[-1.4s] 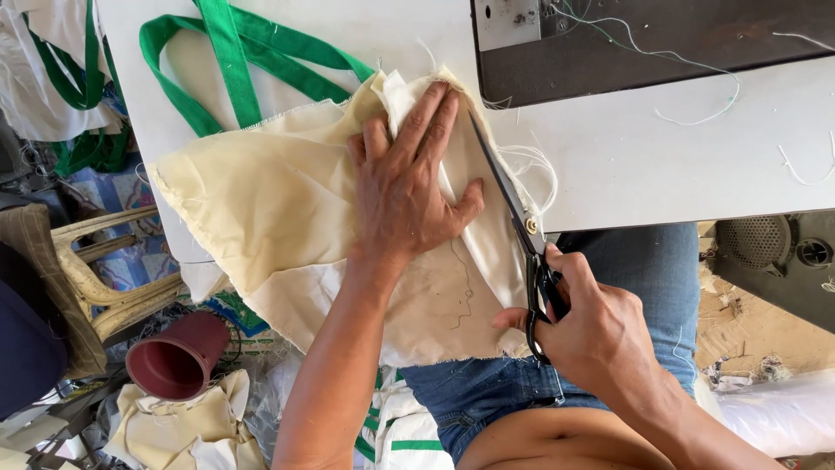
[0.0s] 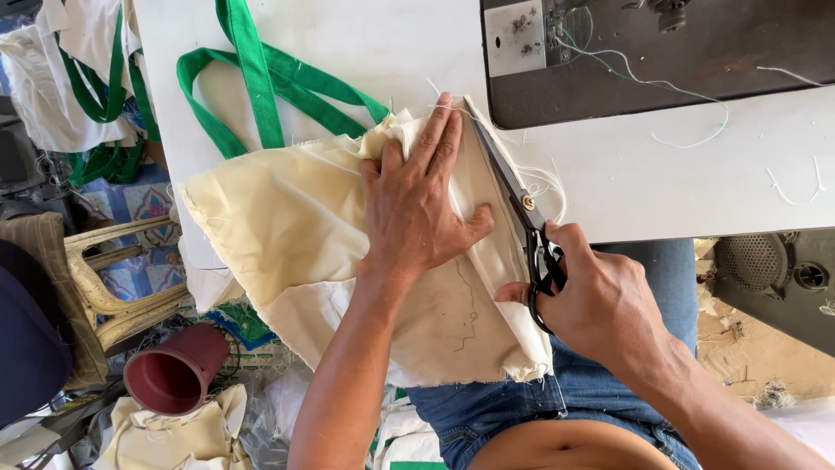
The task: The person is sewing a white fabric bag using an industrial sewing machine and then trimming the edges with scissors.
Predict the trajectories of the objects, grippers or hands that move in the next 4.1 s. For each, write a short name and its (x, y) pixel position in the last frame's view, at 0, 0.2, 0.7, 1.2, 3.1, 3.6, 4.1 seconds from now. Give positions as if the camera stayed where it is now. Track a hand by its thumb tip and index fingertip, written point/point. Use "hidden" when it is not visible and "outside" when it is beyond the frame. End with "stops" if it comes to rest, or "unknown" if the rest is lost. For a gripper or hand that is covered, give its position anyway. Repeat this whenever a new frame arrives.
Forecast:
black tailor's scissors: (527, 215) (523, 198) (638, 389) (813, 172) outside stops
cream fabric bag with green handles: (359, 242) (365, 242) (322, 162) (321, 174) (354, 158) stops
left hand: (483, 210)/(456, 111) (486, 210)/(457, 112) (422, 85)/outside (412, 151)/(398, 142) (463, 187)/(438, 126) (392, 18)/(384, 21) (417, 279)/(436, 238)
right hand: (500, 296)/(554, 225) (497, 280)/(548, 207) outside/(638, 405) (781, 266)/(831, 192) unknown

